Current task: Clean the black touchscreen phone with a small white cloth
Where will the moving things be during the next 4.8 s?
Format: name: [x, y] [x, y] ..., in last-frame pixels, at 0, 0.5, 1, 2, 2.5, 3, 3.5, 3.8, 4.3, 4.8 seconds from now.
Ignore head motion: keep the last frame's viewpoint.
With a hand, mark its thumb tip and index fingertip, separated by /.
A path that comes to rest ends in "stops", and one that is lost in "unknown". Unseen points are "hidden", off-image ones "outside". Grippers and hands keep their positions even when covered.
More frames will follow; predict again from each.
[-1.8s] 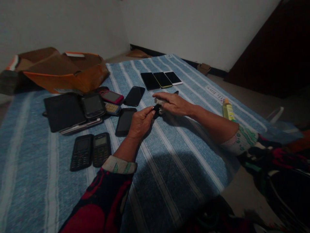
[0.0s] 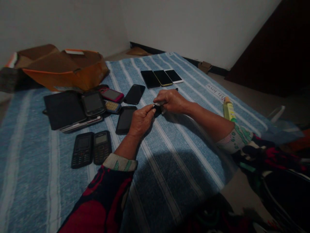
black touchscreen phone: [159, 109] [164, 104] [163, 104] [164, 104] [164, 104] [164, 99] [160, 101] [163, 98] [163, 95] [162, 95]
small white cloth: [174, 94] [176, 93] [169, 98] [177, 93] [177, 94] [172, 82] [156, 87] [170, 84] [175, 84] [174, 83]

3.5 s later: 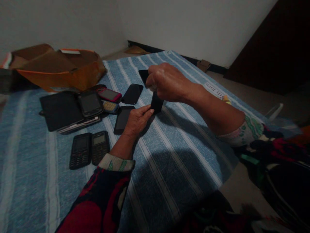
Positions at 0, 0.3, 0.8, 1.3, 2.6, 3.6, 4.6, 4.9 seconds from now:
black touchscreen phone: [157, 100] [161, 98] [161, 95] [160, 95] [140, 111] [155, 119] [163, 106] [165, 105]
small white cloth: [154, 87] [167, 83] [173, 83] [172, 82] [146, 105] [150, 111] [146, 118] [143, 122]
left hand: [154, 111]/[157, 107] [155, 110]/[158, 107] [155, 110]/[157, 107] [155, 111]/[158, 108] [136, 107]/[139, 109] [144, 116]/[148, 117] [145, 122]/[150, 120] [143, 123]/[149, 123]
right hand: [158, 88]/[150, 92] [164, 83]/[159, 84] [169, 78]/[165, 76] [167, 79]/[163, 77] [146, 102]/[131, 104] [153, 109]/[143, 106] [146, 121]/[137, 121] [148, 119]/[140, 125]

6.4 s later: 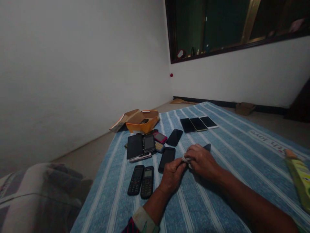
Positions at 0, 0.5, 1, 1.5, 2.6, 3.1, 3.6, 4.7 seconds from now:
black touchscreen phone: [205, 150] [208, 150] [210, 148] [195, 158] [196, 157] [197, 156] [194, 157] [197, 152]
small white cloth: [187, 161] [187, 160] [189, 160] [208, 151] [208, 150] [210, 149] [202, 153] [209, 139]
left hand: [185, 164]/[189, 165] [187, 163]/[189, 166] [188, 164]/[191, 162] [187, 163]/[190, 163] [189, 163]/[191, 161] [188, 161]/[190, 159] [189, 162]/[190, 159] [188, 163]/[190, 164]
right hand: [191, 159]/[186, 162] [191, 159]/[186, 163] [193, 159]/[191, 163] [209, 149]/[204, 151] [208, 150]/[202, 151] [210, 148]/[204, 148] [203, 153]/[197, 153] [208, 138]/[204, 140]

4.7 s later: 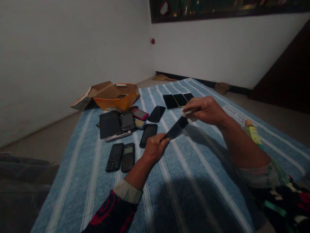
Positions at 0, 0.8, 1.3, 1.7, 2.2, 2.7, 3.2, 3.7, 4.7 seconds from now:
black touchscreen phone: [177, 129] [168, 133] [166, 130] [167, 130] [165, 133] [151, 132] [165, 131] [167, 135] [165, 138]
small white cloth: [189, 115] [167, 123] [171, 117] [171, 117] [167, 120] [168, 133] [177, 126] [177, 126] [172, 124]
left hand: [168, 139]/[170, 140] [163, 134]/[165, 136] [162, 133]/[164, 132] [163, 130]/[164, 128] [154, 124]/[154, 122] [136, 132]/[137, 130] [154, 137]/[152, 134] [158, 135]/[158, 130] [158, 138]/[159, 137]
right hand: [188, 114]/[183, 116] [168, 122]/[161, 125] [169, 117]/[168, 110] [170, 117]/[169, 110] [166, 121]/[165, 112] [166, 134]/[162, 129] [183, 125]/[173, 126] [182, 124]/[174, 126] [170, 133]/[165, 126]

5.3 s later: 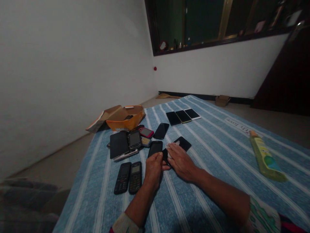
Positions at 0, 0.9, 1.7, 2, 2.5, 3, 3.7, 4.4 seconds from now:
black touchscreen phone: [177, 148] [175, 154] [174, 155] [175, 154] [178, 149] [178, 149] [175, 154] [178, 151]
small white cloth: [173, 147] [180, 142] [175, 147] [183, 139] [174, 150] [173, 152] [176, 148] [174, 152]
left hand: [165, 153]/[166, 156] [167, 156]/[168, 157] [169, 157]/[168, 157] [167, 158]/[167, 155] [168, 156]/[168, 157] [169, 156]/[169, 156] [170, 158]/[168, 155] [168, 159]/[168, 154]
right hand: [169, 159]/[165, 149] [182, 147]/[178, 140] [176, 154]/[172, 146] [182, 144]/[180, 137] [169, 164]/[167, 152] [170, 165]/[168, 152] [177, 157]/[171, 148] [179, 161]/[167, 151]

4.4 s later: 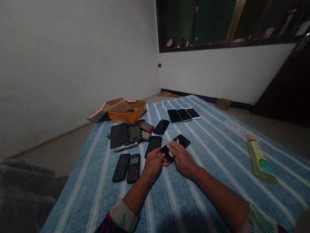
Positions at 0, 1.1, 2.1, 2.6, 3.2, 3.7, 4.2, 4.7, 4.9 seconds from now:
black touchscreen phone: [176, 147] [177, 145] [175, 149] [175, 148] [178, 146] [178, 146] [177, 146] [182, 141] [182, 141]
small white cloth: [172, 148] [169, 148] [173, 146] [172, 146] [168, 152] [169, 148] [185, 138] [172, 141] [171, 143]
left hand: [166, 154]/[166, 149] [166, 154]/[166, 150] [164, 159]/[166, 151] [171, 163]/[163, 146] [169, 163]/[163, 145] [171, 162]/[164, 145] [170, 159]/[165, 142] [170, 153]/[167, 136] [169, 153]/[167, 137]
right hand: [177, 157]/[166, 147] [171, 150]/[163, 147] [176, 151]/[168, 146] [175, 148]/[167, 146] [170, 163]/[162, 159] [173, 152]/[164, 148] [188, 142]/[179, 136] [171, 150]/[164, 148] [169, 151]/[162, 148]

